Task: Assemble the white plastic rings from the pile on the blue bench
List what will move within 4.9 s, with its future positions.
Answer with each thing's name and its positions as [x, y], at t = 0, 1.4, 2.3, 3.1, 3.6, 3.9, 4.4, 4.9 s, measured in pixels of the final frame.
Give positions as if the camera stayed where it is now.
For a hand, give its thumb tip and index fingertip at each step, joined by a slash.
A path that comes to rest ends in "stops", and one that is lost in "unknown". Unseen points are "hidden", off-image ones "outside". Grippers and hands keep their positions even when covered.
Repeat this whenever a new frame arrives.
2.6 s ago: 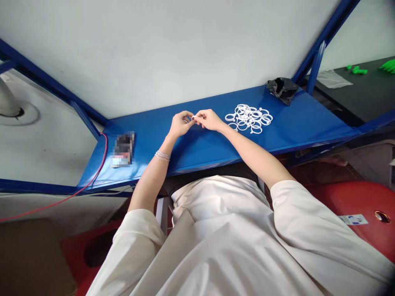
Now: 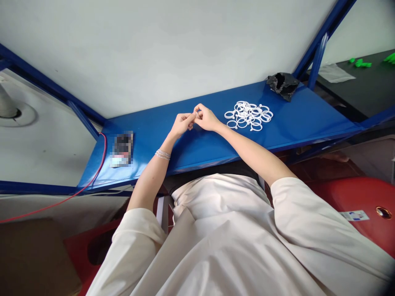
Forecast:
white plastic ring: [197, 115] [195, 112] [195, 113] [197, 114] [192, 114] [189, 114] [185, 114] [179, 120]
left hand: [200, 110]/[189, 124] [198, 112]/[194, 116] [197, 113]/[195, 114] [184, 112]/[185, 112] [199, 119]/[196, 114] [198, 118]/[196, 115] [184, 119]/[183, 116] [182, 125]/[180, 121]
right hand: [192, 119]/[195, 114] [193, 115]/[189, 113] [194, 113]/[196, 119] [197, 114]/[204, 117] unknown

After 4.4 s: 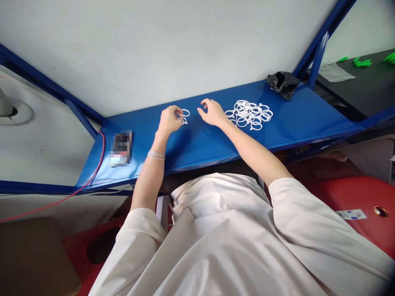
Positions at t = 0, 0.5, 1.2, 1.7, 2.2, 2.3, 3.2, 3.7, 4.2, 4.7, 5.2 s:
white plastic ring: [185, 113] [179, 119] hidden hidden hidden hidden hidden hidden hidden hidden hidden
white plastic ring: [229, 113] [225, 115] [220, 117] [217, 119] [211, 117] [210, 117] [195, 113] [193, 114] [193, 116] [194, 113] [193, 111]
left hand: [184, 118]/[182, 115] [182, 124]/[180, 120] [184, 121]/[184, 117] [185, 120]/[186, 117] [185, 119]/[187, 117] [186, 119]/[187, 117] [198, 116]/[195, 118] [197, 112]/[192, 118] [194, 105]/[186, 120] [192, 103]/[190, 116] [192, 106]/[189, 111]

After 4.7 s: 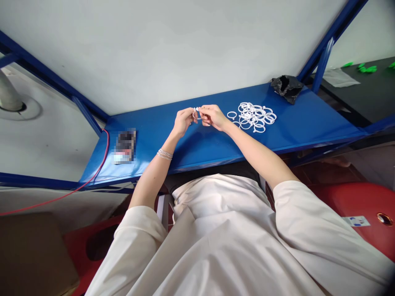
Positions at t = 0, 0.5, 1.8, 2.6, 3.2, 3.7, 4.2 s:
white plastic ring: [198, 113] [197, 112] [198, 111] [201, 112] [201, 115] [183, 118] [182, 119]
left hand: [196, 104]/[194, 117] [196, 107]/[193, 112] [197, 106]/[196, 115] [200, 110]/[197, 114] [197, 114]/[194, 114] [180, 118]/[181, 115] [185, 122]/[183, 121]
right hand: [190, 104]/[204, 113] [188, 110]/[199, 117] [195, 107]/[204, 119] [198, 109]/[208, 117] [194, 103]/[199, 109] [217, 112]/[223, 110] [221, 116]/[223, 110]

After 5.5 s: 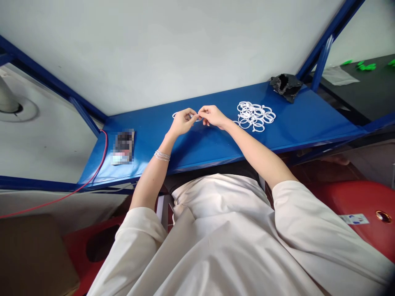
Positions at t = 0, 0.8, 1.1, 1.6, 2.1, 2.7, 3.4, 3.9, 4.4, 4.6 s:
white plastic ring: [199, 118] [199, 116] [197, 114] [200, 115] [197, 114] [201, 110] [188, 114] [180, 117] [179, 116] hidden
white plastic ring: [235, 125] [235, 125] [235, 125] [235, 125] [235, 125] [235, 125] [235, 125] [235, 125] [223, 120] [209, 121]
left hand: [202, 115]/[196, 118] [198, 103]/[192, 120] [195, 101]/[195, 117] [198, 108]/[194, 116] [199, 109]/[195, 119] [199, 109]/[195, 118] [200, 115]/[196, 120] [176, 116]/[176, 115] [178, 120]/[176, 118] [184, 117]/[183, 115]
right hand: [194, 113]/[199, 116] [188, 98]/[207, 112] [190, 98]/[205, 110] [190, 105]/[200, 113] [193, 109]/[201, 120] [199, 108]/[207, 116] [188, 109]/[199, 124] [227, 121]/[223, 118] [222, 120]/[217, 117] [212, 120]/[206, 118]

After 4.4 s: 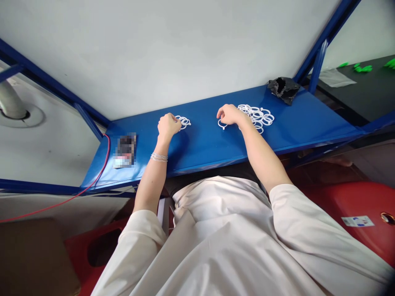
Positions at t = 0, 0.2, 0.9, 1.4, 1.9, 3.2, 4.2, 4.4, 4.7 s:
white plastic ring: [222, 123] [209, 124] [203, 120] [200, 118] [200, 118] [198, 117] stops
left hand: [179, 124]/[177, 121] [184, 120]/[184, 118] [203, 129]/[200, 126] [199, 125]/[197, 124] [198, 123]/[196, 122] [201, 116]/[197, 122] [198, 109]/[195, 119] [199, 111]/[194, 115] [198, 111]/[194, 115]
right hand: [222, 123]/[217, 120] [212, 123]/[206, 121] [204, 118]/[199, 113] [200, 118]/[198, 113] [200, 119]/[200, 115] [197, 118]/[202, 117] [190, 106]/[204, 119] [191, 109]/[202, 121] [193, 116]/[198, 121]

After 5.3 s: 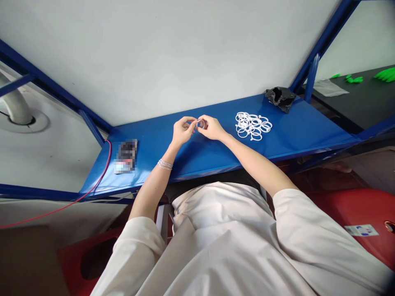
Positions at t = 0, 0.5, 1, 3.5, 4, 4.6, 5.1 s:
white plastic ring: [201, 124] [202, 125] hidden [196, 125] [193, 123] [192, 128] [193, 128]
left hand: [199, 120]/[196, 122] [198, 123]/[197, 123] [199, 125]/[200, 124] [193, 124]/[191, 126] [190, 123]/[189, 125] [185, 129]/[186, 126] [186, 127]/[187, 125]

